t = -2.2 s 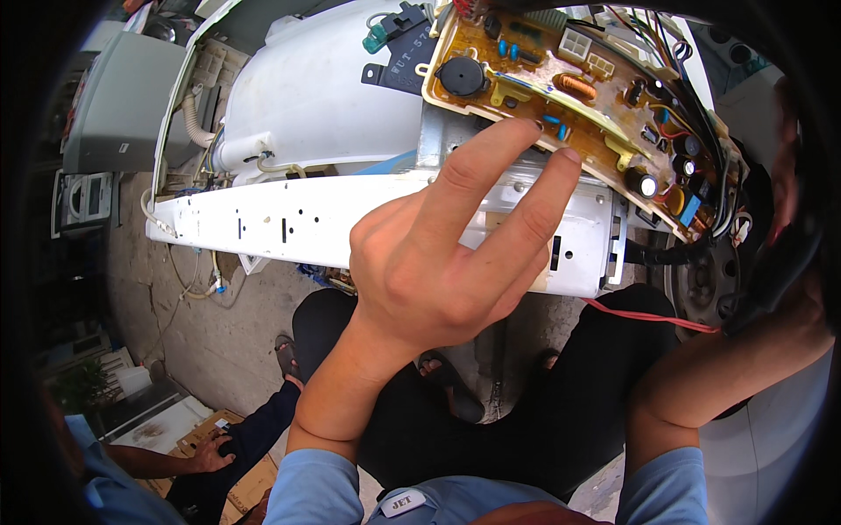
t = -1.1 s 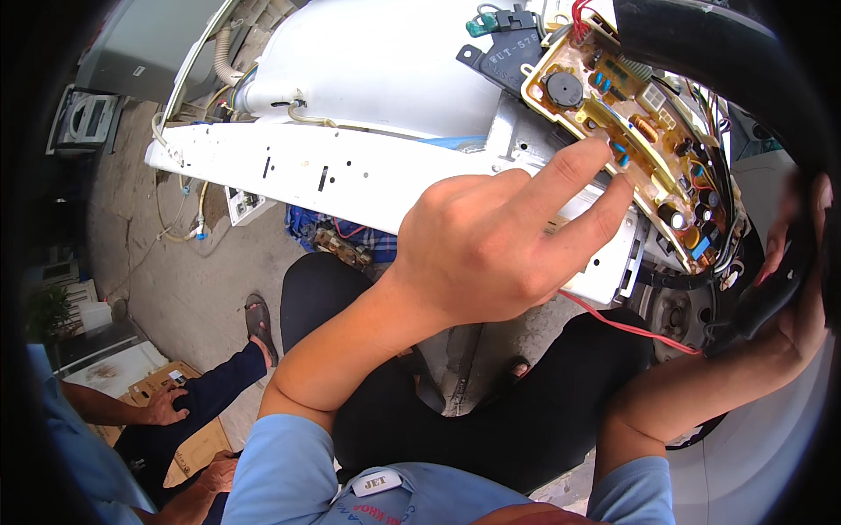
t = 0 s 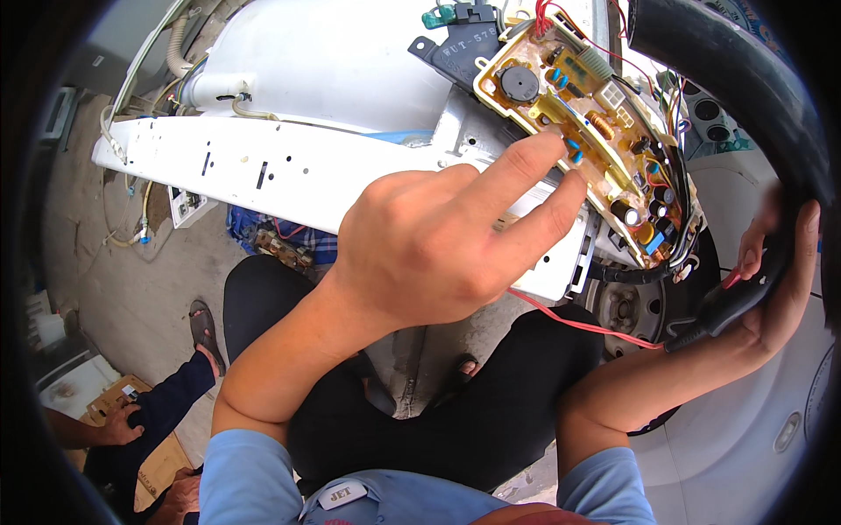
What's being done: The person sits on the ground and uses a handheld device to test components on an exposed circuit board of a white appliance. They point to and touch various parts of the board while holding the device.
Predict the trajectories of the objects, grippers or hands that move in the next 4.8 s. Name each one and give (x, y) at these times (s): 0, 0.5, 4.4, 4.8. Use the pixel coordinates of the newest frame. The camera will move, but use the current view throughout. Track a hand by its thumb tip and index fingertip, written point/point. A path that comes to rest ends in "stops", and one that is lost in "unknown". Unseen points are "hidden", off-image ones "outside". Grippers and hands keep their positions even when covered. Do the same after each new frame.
black hair dryer: (791, 151) (767, 128) hidden hidden
yellow circuit board in plastic tray: (598, 142) (598, 142) (587, 143) (579, 142)
left hand: (495, 216)/(561, 182) (494, 215)/(560, 181) (537, 1)/(530, 7) (528, 8)/(524, 4)
right hand: (804, 193)/(779, 189) (777, 159)/(753, 145) unknown

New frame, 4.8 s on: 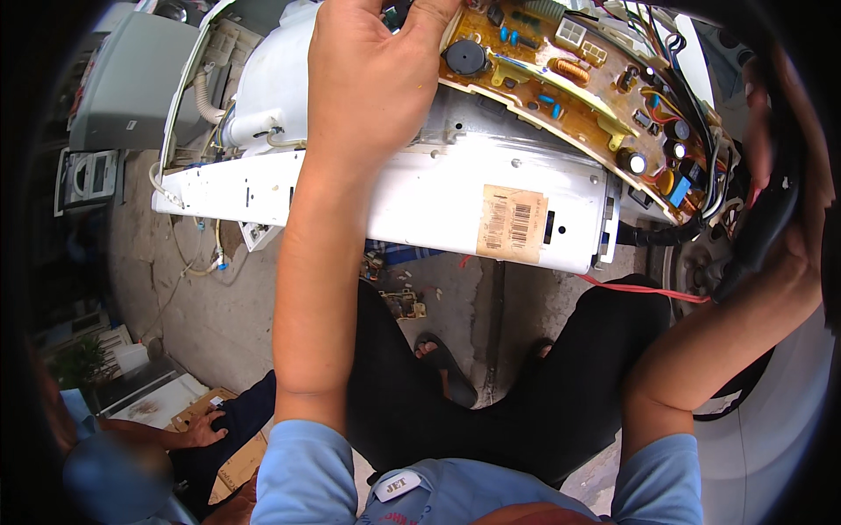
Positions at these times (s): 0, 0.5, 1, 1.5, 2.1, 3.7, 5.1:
yellow circuit board in plastic tray: (576, 96) (573, 91) (580, 99) (580, 99) (545, 88) (561, 93) (541, 74)
left hand: outside outside (362, 69)/(392, 79) (561, 195)/(591, 158) (567, 193)/(594, 162) (539, 186)/(593, 150) (581, 190)/(597, 167)

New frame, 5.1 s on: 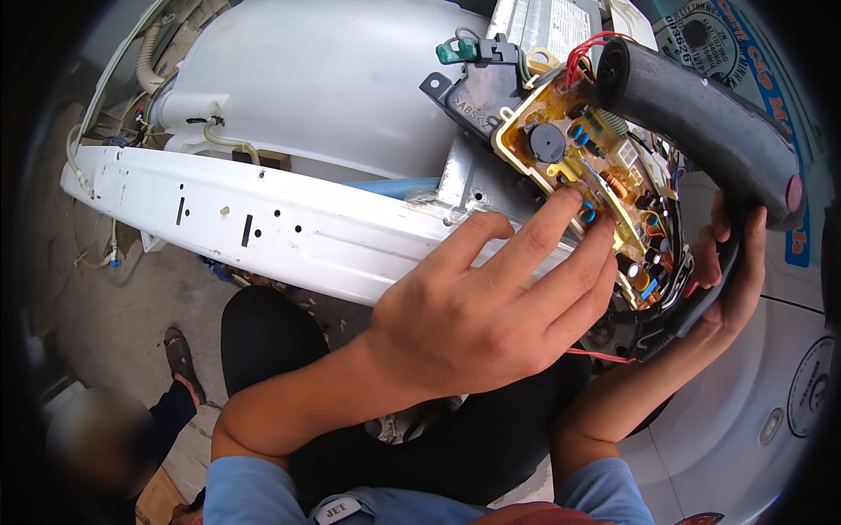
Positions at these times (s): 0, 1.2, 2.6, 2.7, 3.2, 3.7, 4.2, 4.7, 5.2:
black hair dryer: (736, 164) (731, 166) (738, 162) (734, 165) (737, 211) (734, 232) (726, 164) (725, 163) (701, 140)
yellow circuit board in plastic tray: (610, 197) (599, 201) (607, 199) (603, 198) (578, 192) (566, 186) (582, 193) (589, 192) (608, 192)
left hand: (571, 277)/(589, 260) (560, 316)/(578, 263) (557, 310)/(587, 258) (547, 318)/(582, 258) (522, 321)/(585, 244) (517, 321)/(584, 240) (526, 335)/(586, 249) (532, 332)/(592, 250) (545, 339)/(588, 259)
right hand: (760, 205)/(724, 182) (752, 203)/(719, 200) (741, 191)/(720, 209) (749, 189)/(722, 205) (769, 177)/(732, 210) (767, 178)/(734, 207) (736, 187)/(709, 187) (729, 187)/(705, 193) (749, 193)/(718, 194)

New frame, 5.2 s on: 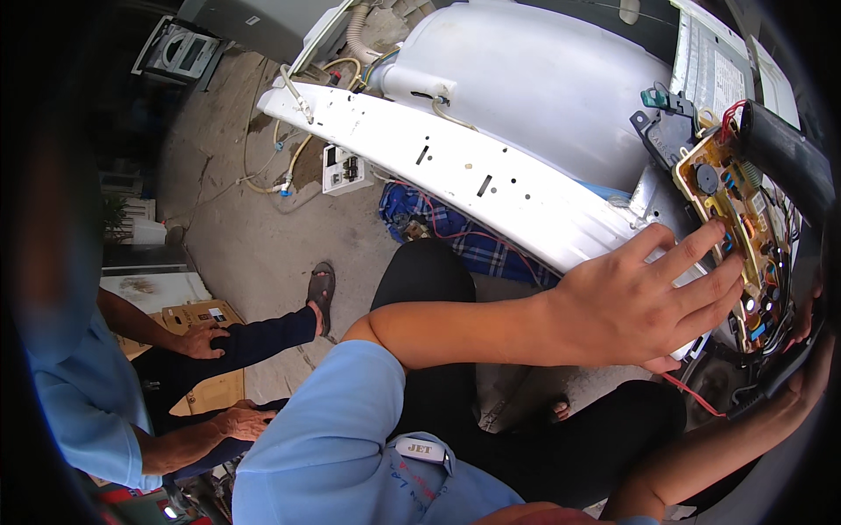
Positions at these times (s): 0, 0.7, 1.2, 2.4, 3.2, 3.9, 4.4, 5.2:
yellow circuit board in plastic tray: (745, 236) (730, 234) (726, 229) (728, 231) (724, 231) (722, 229) (726, 231) (741, 238)
left hand: (672, 359)/(722, 288) (656, 347)/(724, 288) (661, 342)/(724, 280) (659, 345)/(725, 284) (664, 342)/(722, 279) (659, 338)/(722, 276) (666, 358)/(720, 282) (705, 235)/(717, 135)

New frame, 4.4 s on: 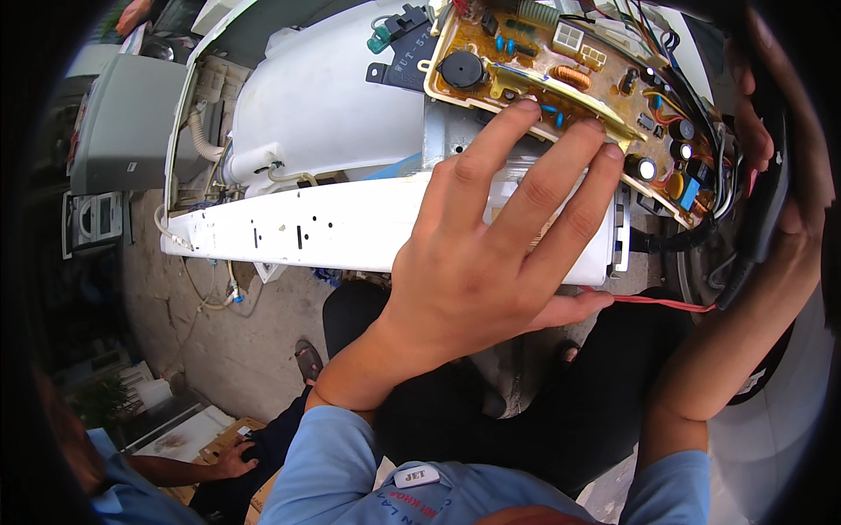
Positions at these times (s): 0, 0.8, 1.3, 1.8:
black hair dryer: (749, 42) hidden hidden (725, 16)
left hand: (592, 287)/(598, 167) (529, 131)/(461, 13) (512, 118)/(436, 26) (287, 244)/(319, 205)

